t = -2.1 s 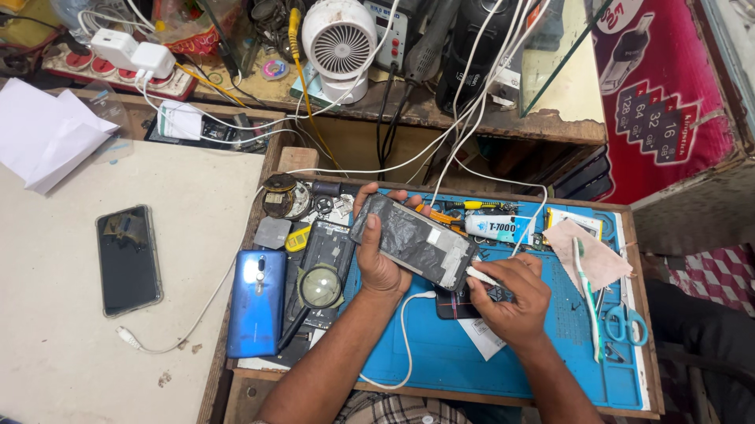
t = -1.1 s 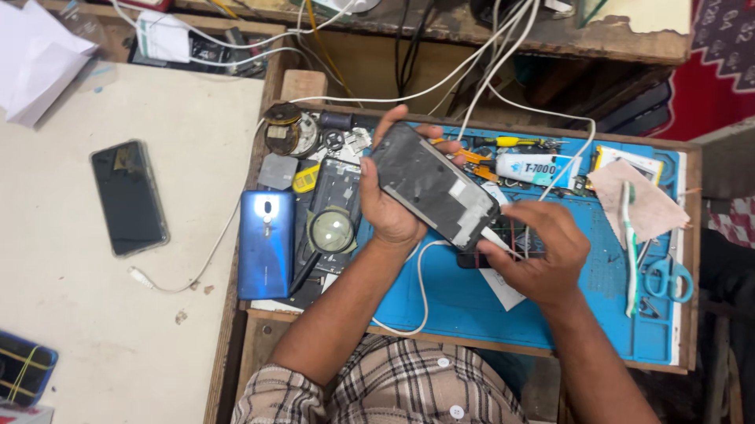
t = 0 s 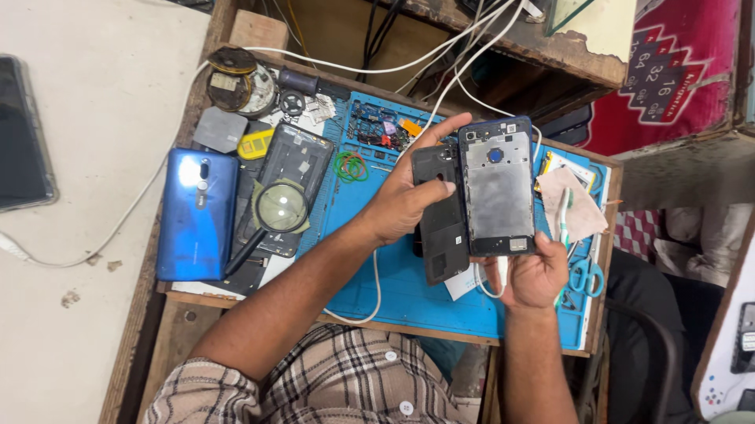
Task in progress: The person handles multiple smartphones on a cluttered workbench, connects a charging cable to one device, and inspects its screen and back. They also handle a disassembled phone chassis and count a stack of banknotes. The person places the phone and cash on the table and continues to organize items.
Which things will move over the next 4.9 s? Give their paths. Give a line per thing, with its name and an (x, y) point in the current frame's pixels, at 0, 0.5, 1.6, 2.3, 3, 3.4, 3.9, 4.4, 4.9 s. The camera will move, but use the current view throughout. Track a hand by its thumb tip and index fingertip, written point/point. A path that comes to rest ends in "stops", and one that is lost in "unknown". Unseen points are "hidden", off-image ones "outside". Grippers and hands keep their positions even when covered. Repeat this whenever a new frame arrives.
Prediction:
disassembled phone chassis: (498, 186) (495, 193) (491, 194) (471, 188) (468, 183) (476, 187) (473, 190) (473, 191) (467, 187)
black phone back cover: (440, 214) (436, 216) (436, 217) (448, 224) (461, 264) hidden hidden hidden hidden
left hand: (448, 192)/(466, 119) (445, 193)/(469, 122) (446, 170)/(457, 134) (441, 136)/(469, 144) (438, 138)/(495, 145) (441, 150)/(511, 155) (443, 157)/(509, 157) (442, 157)/(510, 158) (435, 147)/(506, 154)
right hand: (545, 236)/(498, 210) (540, 238)/(495, 216) (559, 234)/(488, 213) (545, 230)/(493, 202) (505, 243)/(494, 210) (481, 251)/(488, 222) (478, 253)/(485, 225) (478, 254)/(486, 227) (483, 255)/(491, 225)

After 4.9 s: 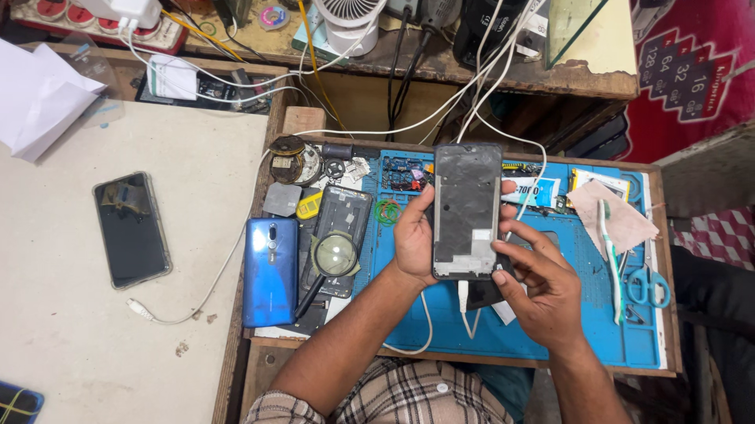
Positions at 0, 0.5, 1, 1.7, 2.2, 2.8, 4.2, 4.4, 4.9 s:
disassembled phone chassis: (466, 212) (471, 208) (541, 218) (537, 220) (492, 239) (509, 259) (534, 283) stops
black phone back cover: hidden (498, 265) (479, 250) (472, 250) (469, 256) (490, 251) hidden hidden hidden
black phone with red rubber bands: (484, 293) hidden hidden hidden hidden hidden (456, 244) (454, 245) (447, 242)
left hand: (429, 183)/(492, 178) (435, 184)/(489, 165) (487, 219)/(504, 172) (479, 225)/(499, 174) (441, 189)/(475, 171) (507, 275)/(487, 187) (438, 293)/(434, 228) (437, 294)/(432, 228) (434, 283)/(422, 227)
right hand: (495, 273)/(496, 244) (499, 285)/(514, 238) (571, 259)/(538, 231) (569, 262)/(536, 236) (492, 284)/(507, 242) (494, 291)/(530, 238) (558, 265)/(594, 226) (674, 95)/(676, 70) outside

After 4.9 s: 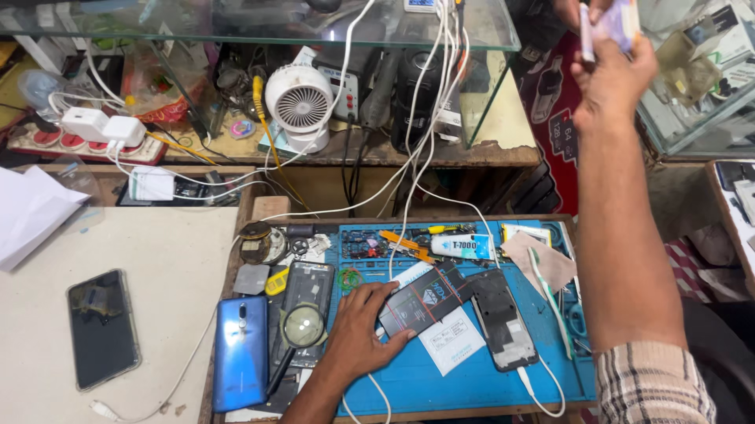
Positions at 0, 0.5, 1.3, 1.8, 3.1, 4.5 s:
stack of banknotes: (613, 26) (432, 265) (402, 251) (401, 254) (397, 251) (404, 254)
left hand: (412, 336)/(395, 285) (421, 260)/(414, 223) (394, 240)/(401, 227) (395, 239)/(403, 228) (399, 241)/(399, 228) (404, 246)/(399, 230)
right hand: (603, 31)/(618, 24) (436, 261)/(432, 248) (432, 253)/(440, 248) (434, 254)/(436, 247) (438, 257)/(438, 248) (432, 262)/(435, 246)

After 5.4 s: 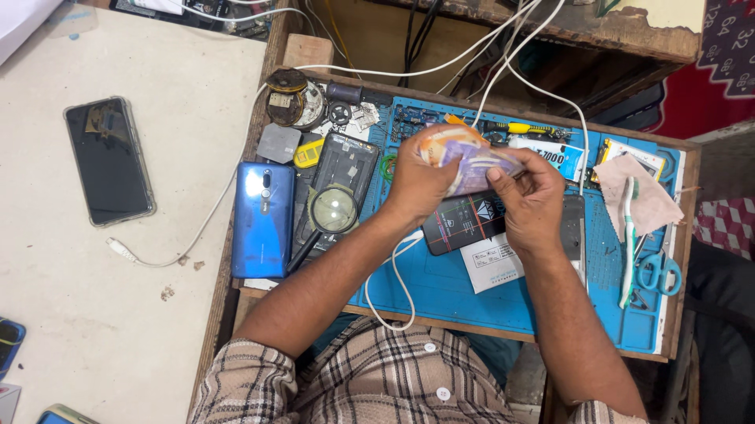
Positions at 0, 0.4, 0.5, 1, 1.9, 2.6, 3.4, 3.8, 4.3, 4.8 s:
stack of banknotes: (462, 159) (446, 146) (448, 147) (463, 171) (478, 172) (496, 163) (480, 129) (475, 160) (439, 129) (414, 115)
left hand: (467, 154)/(469, 130) (441, 124)/(451, 111) (440, 123)/(449, 110) (461, 142)/(466, 128) (470, 144)/(469, 114) (466, 146)/(474, 129) (466, 156)/(466, 93) (473, 165)/(495, 128) (436, 106)/(453, 93) (411, 82)/(418, 63)
right hand: (490, 173)/(497, 160) (495, 174)/(506, 166) (494, 180)/(502, 170) (486, 164)/(499, 156) (490, 166)/(502, 145) (548, 145)/(569, 128) (473, 157)/(484, 114) (470, 179)/(469, 143) (461, 164)/(456, 150) (459, 166)/(458, 157)

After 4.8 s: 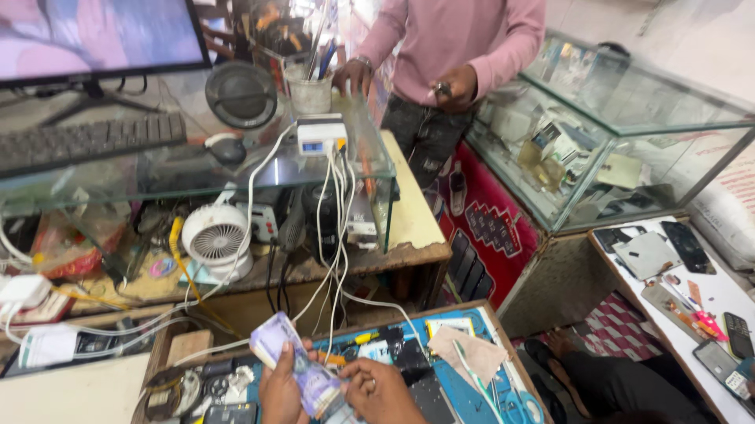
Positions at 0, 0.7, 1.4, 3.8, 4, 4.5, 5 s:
black phone with red rubber bands: outside outside (373, 392) hidden hidden hidden hidden
stack of banknotes: (297, 365) (321, 354) (348, 384) (294, 378) (293, 372) (300, 386) (351, 423)
white charging cable: outside outside outside outside outside (440, 355) hidden
left hand: (287, 343)/(292, 328) (344, 369)/(333, 351) outside/(351, 378) (291, 357)/(311, 347) (289, 354)/(307, 342) (301, 370)/(321, 353) (360, 415)/(369, 398)
right hand: (344, 389)/(342, 381) (418, 360)/(412, 345) (439, 384)/(438, 370) (402, 322)/(397, 313) (389, 397)/(388, 371) (459, 299)/(452, 282) unknown

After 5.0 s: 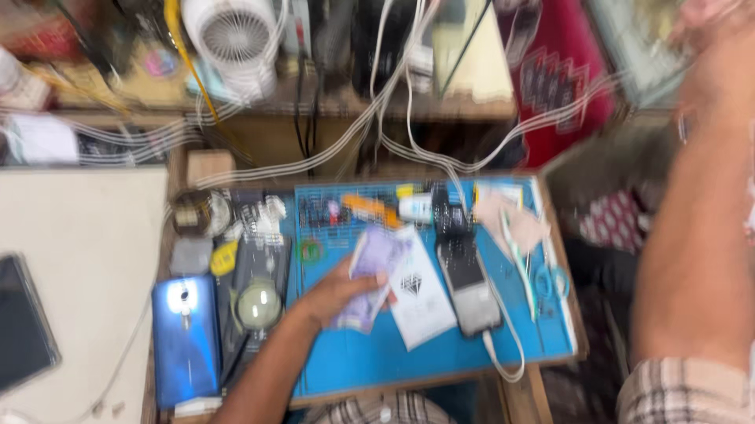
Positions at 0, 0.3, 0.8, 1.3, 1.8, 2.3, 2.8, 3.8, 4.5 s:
disassembled phone chassis: (470, 286) (470, 286) (470, 286) (470, 286) (470, 286) (470, 286) (470, 286) (484, 319) (478, 308)
stack of banknotes: (370, 278) (373, 278) (369, 283) (376, 275) (378, 293) (410, 381) (382, 404) (443, 316) (435, 277)
left hand: (384, 273)/(391, 255) (387, 267)/(396, 260) (377, 267)/(392, 249) (380, 266)/(387, 255) (384, 278)/(397, 273) (421, 408)/(419, 365) outside/(387, 398) (447, 354)/(446, 310) (427, 302)/(436, 270)

